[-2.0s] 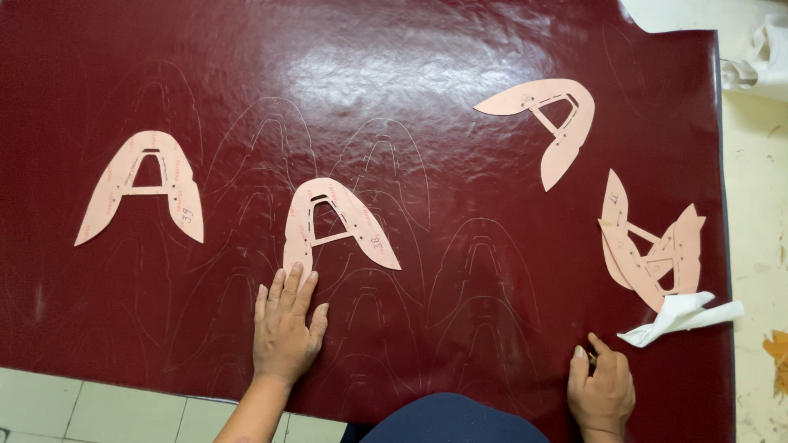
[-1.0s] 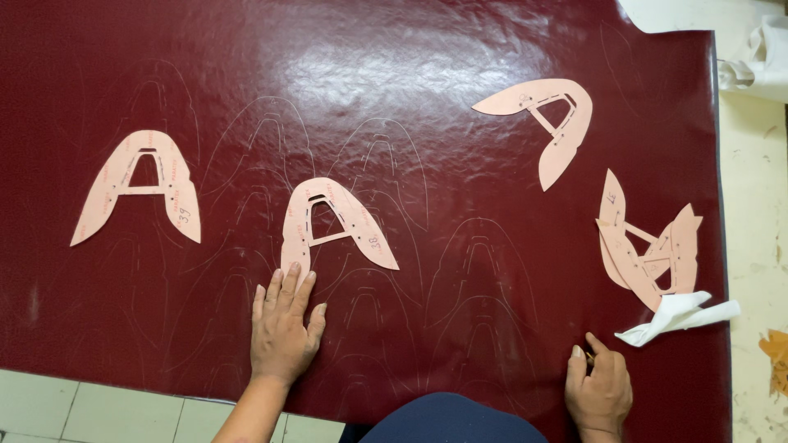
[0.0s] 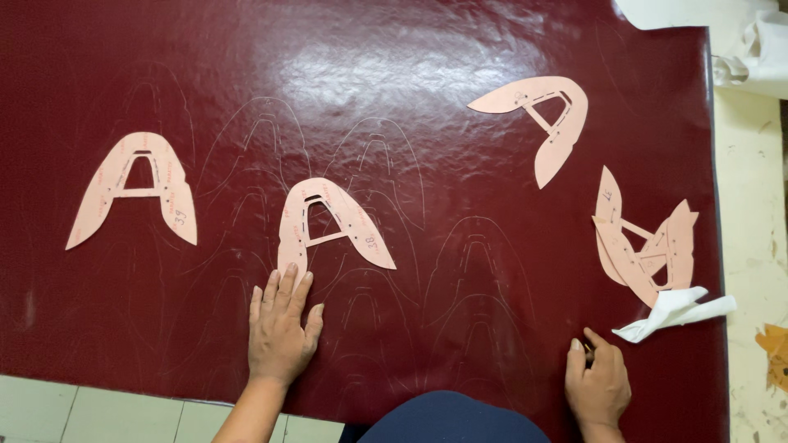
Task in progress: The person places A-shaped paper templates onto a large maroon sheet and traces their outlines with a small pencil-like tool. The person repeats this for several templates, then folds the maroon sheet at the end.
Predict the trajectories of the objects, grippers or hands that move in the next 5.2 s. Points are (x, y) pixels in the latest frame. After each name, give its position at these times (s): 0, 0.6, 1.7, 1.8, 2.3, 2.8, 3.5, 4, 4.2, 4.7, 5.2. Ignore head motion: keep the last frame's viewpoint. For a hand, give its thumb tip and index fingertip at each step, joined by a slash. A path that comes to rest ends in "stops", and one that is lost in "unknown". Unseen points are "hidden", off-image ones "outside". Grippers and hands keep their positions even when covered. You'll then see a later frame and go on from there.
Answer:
pink A-shaped paper template: (638, 236) (638, 236) (616, 249) (610, 244) (636, 279) (659, 155) (485, 194) (485, 191) (520, 180) (479, 197) (476, 195)
small gold pencil-like tool: (587, 351) hidden (632, 240) (630, 238) (620, 227) (595, 229) (559, 232) (553, 232) (545, 234) (524, 238) (540, 248)
left hand: (319, 307)/(307, 274) (319, 306)/(305, 274) (320, 305)/(305, 273) (319, 305)/(305, 273) (320, 304)/(307, 273) (320, 306)/(307, 273) (430, 264)/(427, 230) (433, 242)/(433, 217) (431, 243)/(427, 211) (441, 257)/(431, 222) (434, 249)/(427, 225)
right hand: (574, 344)/(587, 334) (554, 299)/(568, 279) (607, 243)/(640, 225) (596, 232)/(639, 211) (591, 240)/(609, 237) (753, 198)/(766, 186) (537, 229)/(541, 236) (521, 238)/(534, 231) (583, 213)/(597, 212) (507, 251)/(533, 227) (525, 259)/(538, 243)

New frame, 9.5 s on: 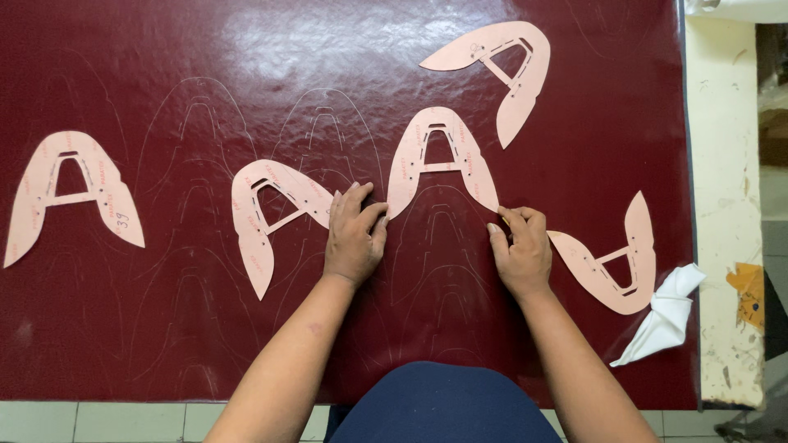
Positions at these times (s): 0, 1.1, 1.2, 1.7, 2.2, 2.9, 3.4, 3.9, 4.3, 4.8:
small gold pencil-like tool: (506, 219) (502, 219) (501, 221) hidden hidden (413, 111) (429, 98) (460, 109) (486, 148) (494, 150)
left hand: (386, 218)/(385, 207) (482, 239)/(485, 188) (480, 239)/(485, 187) (473, 246)/(471, 206) (480, 248)/(474, 206) (481, 234)/(484, 185) stops
right hand: (491, 228)/(500, 211) (491, 227)/(500, 210) (491, 227)/(500, 211) (405, 184)/(403, 179) (377, 203)/(384, 202) (411, 105)/(414, 103) (423, 93)/(426, 94) (461, 98)/(463, 100) (491, 141)/(490, 146) (499, 144)/(495, 147)

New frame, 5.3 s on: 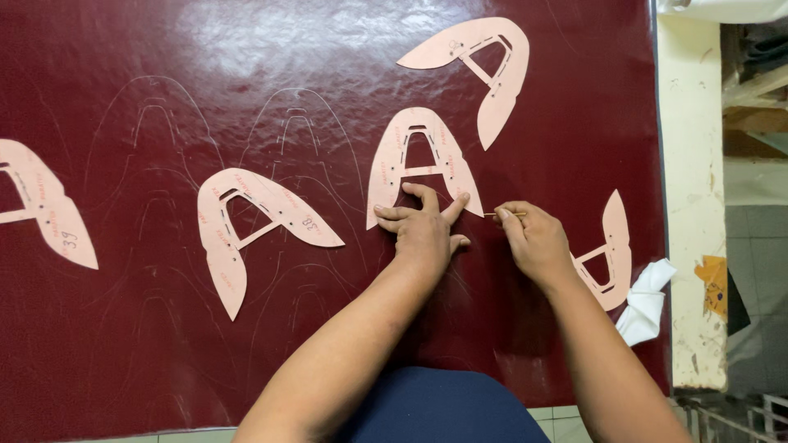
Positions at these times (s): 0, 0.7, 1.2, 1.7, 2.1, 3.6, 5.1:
small gold pencil-like tool: (500, 214) (485, 208) (484, 202) (496, 200) (488, 212) (492, 195) (487, 154)
right hand: (505, 211)/(499, 210) (489, 207)/(485, 205) (488, 199)/(486, 197) (492, 207)/(490, 198) (481, 217)/(482, 204) (492, 194)/(487, 191) (474, 153)/(471, 158)

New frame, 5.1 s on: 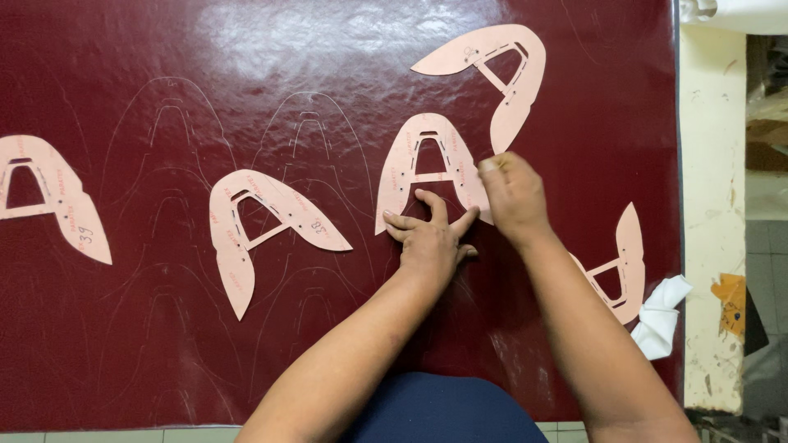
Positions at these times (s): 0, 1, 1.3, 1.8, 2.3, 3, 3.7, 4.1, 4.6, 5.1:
small gold pencil-like tool: (499, 165) hidden hidden hidden (472, 167) (472, 168) (440, 126) (437, 164) (417, 180) (387, 230)
left hand: (471, 254)/(475, 205) (401, 198)/(401, 162) (401, 198)/(400, 162) (398, 193)/(401, 160) stops
right hand: (486, 164)/(483, 168) (487, 214)/(486, 197) (487, 214)/(486, 197) (502, 197)/(496, 190) (470, 165)/(466, 164) (464, 165)/(463, 166) (431, 126)/(435, 124) (429, 165)/(429, 164) (421, 183)/(419, 180) (389, 237)/(385, 230)

